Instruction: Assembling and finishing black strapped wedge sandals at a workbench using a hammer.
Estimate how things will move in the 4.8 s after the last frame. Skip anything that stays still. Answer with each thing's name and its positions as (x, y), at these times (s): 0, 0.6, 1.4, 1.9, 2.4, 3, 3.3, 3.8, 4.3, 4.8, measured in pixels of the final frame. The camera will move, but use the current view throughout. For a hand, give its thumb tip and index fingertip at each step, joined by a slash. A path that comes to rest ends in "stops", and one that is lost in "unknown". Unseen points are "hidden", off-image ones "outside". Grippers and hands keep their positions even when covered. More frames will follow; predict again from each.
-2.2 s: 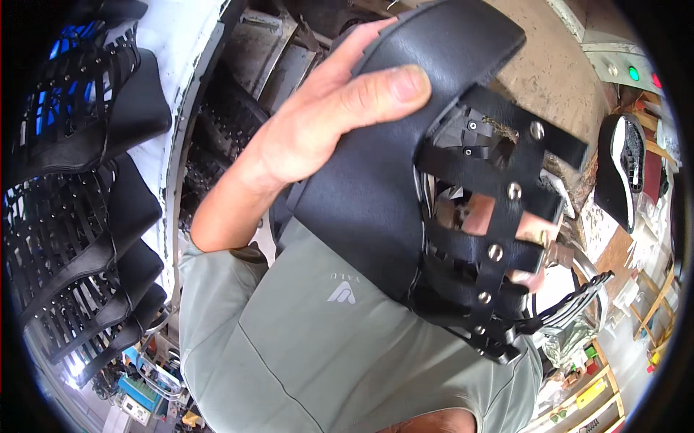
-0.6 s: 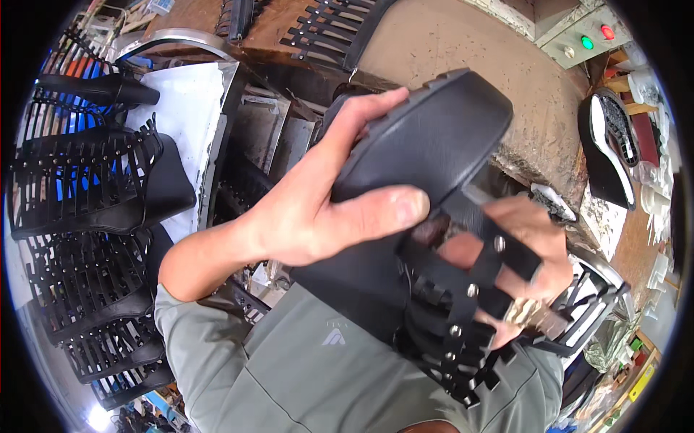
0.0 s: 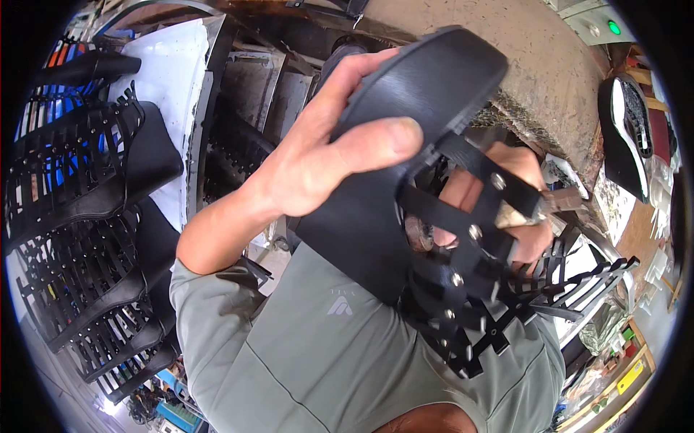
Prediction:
black strapped wedge sandal: (418, 211) (444, 181) (524, 253) (538, 210) (460, 125) (426, 149) (402, 165) (361, 183) (452, 135) (450, 155)
wooden-handled hammer: (520, 214) (441, 160) hidden hidden (546, 171) (502, 204) (489, 236) (460, 270) (499, 212) (478, 278)
left hand: (416, 134)/(399, 68) (366, 202)/(367, 141) (389, 256)/(404, 176) (417, 226)/(422, 142) (472, 61)/(461, 81) (399, 62)/(406, 91) (367, 50)/(392, 84) (270, 148)/(354, 135) (182, 122)/(324, 69) (355, 186)/(385, 130)
right hand: (500, 258)/(471, 234) (422, 167)/(411, 146) (514, 286)/(470, 259) (537, 189)/(470, 165) (566, 167)/(490, 135) (524, 239)/(471, 178) (469, 246)/(451, 220) (439, 281)/(431, 257) (537, 238)/(487, 184) (503, 300)/(463, 260)

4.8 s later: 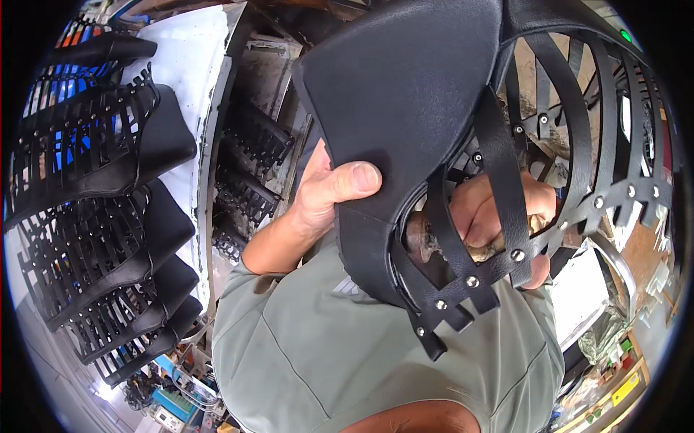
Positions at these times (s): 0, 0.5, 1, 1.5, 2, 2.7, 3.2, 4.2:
black strapped wedge sandal: (461, 146) (469, 144) (447, 146) (433, 147) (399, 109) (414, 10) (546, 10) outside
wooden-handled hammer: (488, 249) (502, 267) (513, 241) (508, 260) (541, 197) (577, 96) stops
left hand: (372, 170)/(399, 122) (386, 180)/(411, 119) (376, 157)/(399, 120) (351, 159)/(387, 135) (315, 133)/(362, 112) (355, 147)/(320, 69) (472, 136)/(463, 39) (522, 144)/(481, 77)
right hand: (509, 282)/(472, 241) (489, 300)/(455, 254) (477, 259)/(476, 243) (462, 269)/(431, 245) (495, 206)/(485, 172) (630, 244)/(649, 166) (588, 52)/(561, 25) (474, 114)/(524, 96)

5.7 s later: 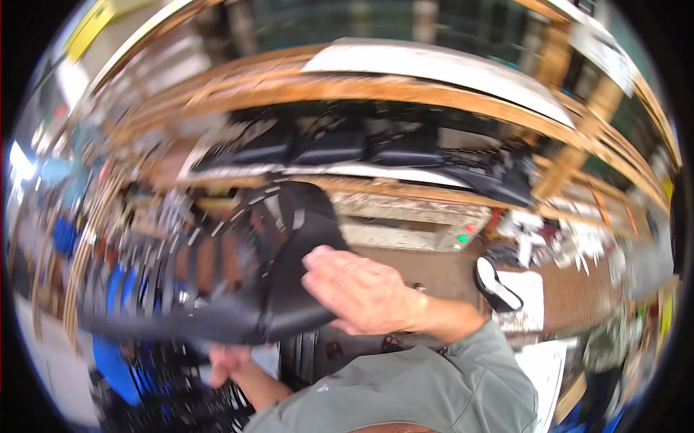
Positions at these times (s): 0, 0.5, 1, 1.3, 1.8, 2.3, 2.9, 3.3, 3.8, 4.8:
black strapped wedge sandal: (244, 271) (407, 85) (459, 74) (459, 74) (459, 74) (459, 74) (459, 74) hidden hidden hidden
black strapped sandal upper: (263, 258) (263, 258) (263, 258) (263, 258) (268, 252) (387, 263) (273, 230) (330, 262) (339, 274) (339, 274)
black strapped sandal upper: (332, 283) (332, 283) (332, 283) (332, 283) (332, 283) (334, 273) (238, 312) (311, 329) (349, 380) (376, 359)
left hand: (162, 373)/(164, 352) (288, 86)/(299, 66) (408, 162)/(411, 152) (371, 325)/(366, 322) (332, 335)/(328, 334) (304, 219)/(302, 224) (222, 321)/(212, 322) (294, 356)/(267, 336) (340, 374)/(317, 344) (367, 344)/(365, 331)
right hand: (342, 307)/(326, 269) (505, 134)/(499, 94) (532, 128)/(533, 104) (331, 253)/(331, 242) (266, 229)/(277, 220) (426, 261)/(424, 234) (303, 233)/(305, 208) (345, 252)/(350, 243) (396, 352)/(398, 325) (411, 240)/(415, 233)

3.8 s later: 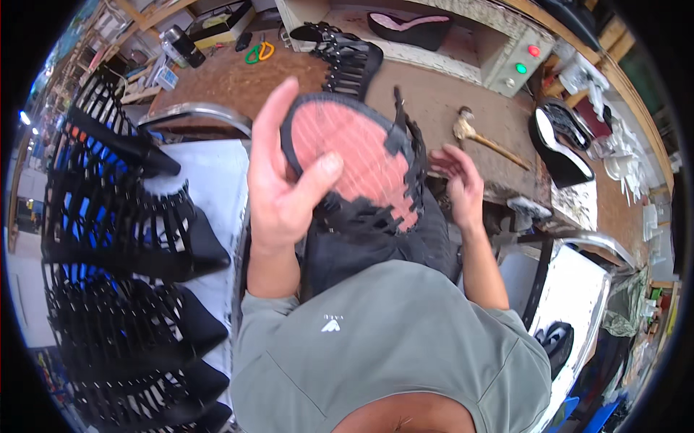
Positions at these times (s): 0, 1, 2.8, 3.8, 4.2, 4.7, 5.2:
black strapped sandal upper: (358, 173) (398, 217) (566, 159) (473, 199) (479, 177) (475, 182) (475, 182)
black wedge sole with pale top: (410, 29) (410, 29) (409, 115) (427, 104) (430, 106) (429, 112) (430, 115)
left hand: (335, 160)/(290, 88) (386, 191)/(382, 171) (374, 95)/(356, 94) (435, 87)/(436, 69) (453, 115)/(442, 70) (448, 117)/(440, 75) (445, 113)/(440, 76)
right hand: (440, 179)/(440, 144) (449, 56)/(452, 55) (536, 132)/(526, 118) (458, 161)/(465, 169) (459, 164)/(461, 166) (465, 174)/(458, 164) (462, 173)/(457, 164)

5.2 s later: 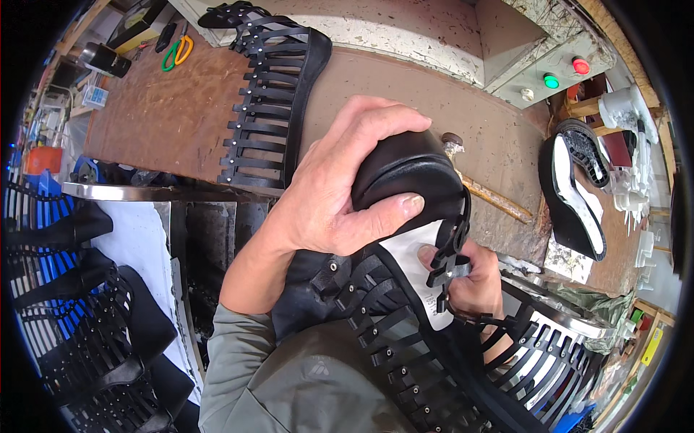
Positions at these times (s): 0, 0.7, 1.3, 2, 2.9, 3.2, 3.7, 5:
black strapped sandal upper: (439, 309) (436, 306) (455, 293) (450, 318) (479, 329) (521, 259) (437, 403) outside
black wedge sole with pale top: (399, 155) (401, 150) (422, 158) (401, 171) (399, 207) (352, 271) (381, 331) (341, 378)
left hand: (412, 215)/(419, 122) (397, 202)/(404, 121) (396, 238)/(441, 115) (448, 251)/(421, 124) (418, 190)/(390, 135) (363, 282)/(311, 232) (373, 314)/(398, 273) (330, 430)/(363, 350)
right hand: (430, 267)/(426, 254) (428, 268)/(425, 250) (440, 234)/(443, 246) (427, 274)/(429, 260) (493, 264)/(474, 246) (520, 243)/(509, 227) (409, 375)/(404, 350) (380, 385)/(391, 373)

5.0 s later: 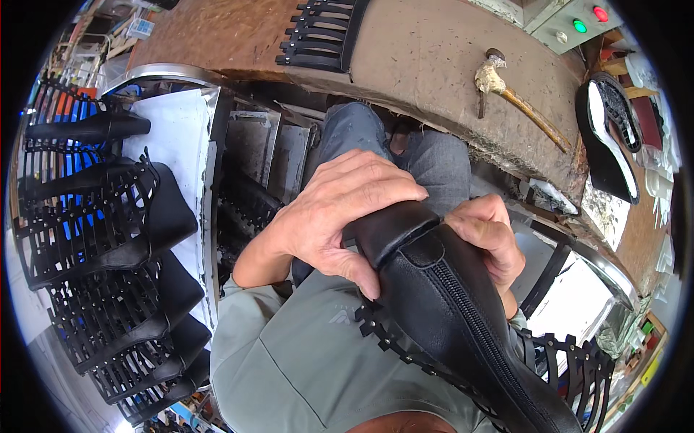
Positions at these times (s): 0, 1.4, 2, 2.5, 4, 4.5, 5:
black strapped sandal upper: (455, 325) (502, 234) (462, 198) (471, 195) (254, 283) (260, 309) (265, 169)
black wedge sole with pale top: (385, 227) (391, 245) (364, 228) (381, 215) (362, 201) (377, 216) (398, 185)
left hand: (359, 314)/(414, 190) (440, 206)/(423, 150) (397, 220)/(384, 127) (412, 215)/(390, 125) (312, 196)/(314, 159) (323, 232)/(336, 190) (285, 122)/(315, 96)
right hand: (429, 248)/(446, 220) (445, 177)/(441, 155) (430, 157)/(409, 154) (408, 205)/(406, 198) (344, 251)/(343, 131) (354, 247)/(373, 172) (542, 96)/(572, 97)

